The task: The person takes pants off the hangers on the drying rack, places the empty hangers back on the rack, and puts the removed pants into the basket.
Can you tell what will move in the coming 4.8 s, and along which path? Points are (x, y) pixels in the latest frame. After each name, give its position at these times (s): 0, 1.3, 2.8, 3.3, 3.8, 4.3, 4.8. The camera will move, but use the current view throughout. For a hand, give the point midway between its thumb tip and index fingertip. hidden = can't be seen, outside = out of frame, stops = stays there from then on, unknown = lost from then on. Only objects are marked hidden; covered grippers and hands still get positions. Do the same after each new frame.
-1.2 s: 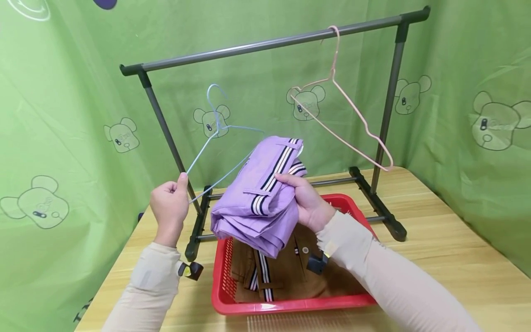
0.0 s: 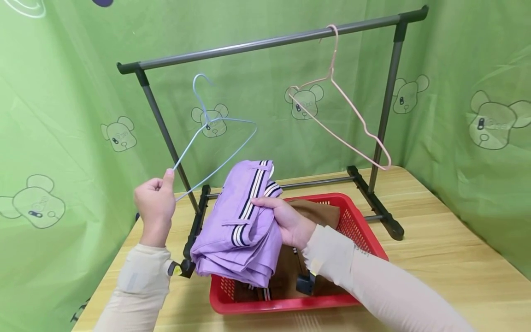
light blue wire hanger: (211, 141) (194, 128) (193, 122) (187, 123) stops
folded purple pants: (239, 223) (246, 229) (247, 229) (248, 229) (247, 230) (250, 230) (254, 231)
left hand: (187, 180) (166, 173) (175, 153) (178, 155) (177, 158) (156, 162) (190, 191)
right hand: (262, 201) (272, 205) (272, 207) (273, 208) (273, 208) (275, 208) (279, 210)

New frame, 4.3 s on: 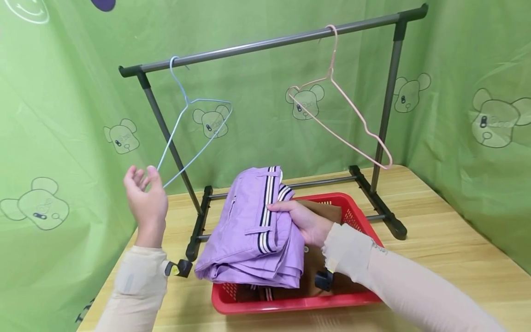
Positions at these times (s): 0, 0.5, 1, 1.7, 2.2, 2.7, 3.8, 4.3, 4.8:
folded purple pants: (251, 231) (255, 232) (264, 234) (277, 237) (285, 241) (288, 242) stops
left hand: (158, 164) (192, 192) (213, 210) (219, 213) (221, 214) (224, 214) (231, 218) stops
right hand: (276, 208) (280, 211) (290, 214) (308, 222) (315, 224) (317, 223) (322, 229) (322, 228) (304, 208)

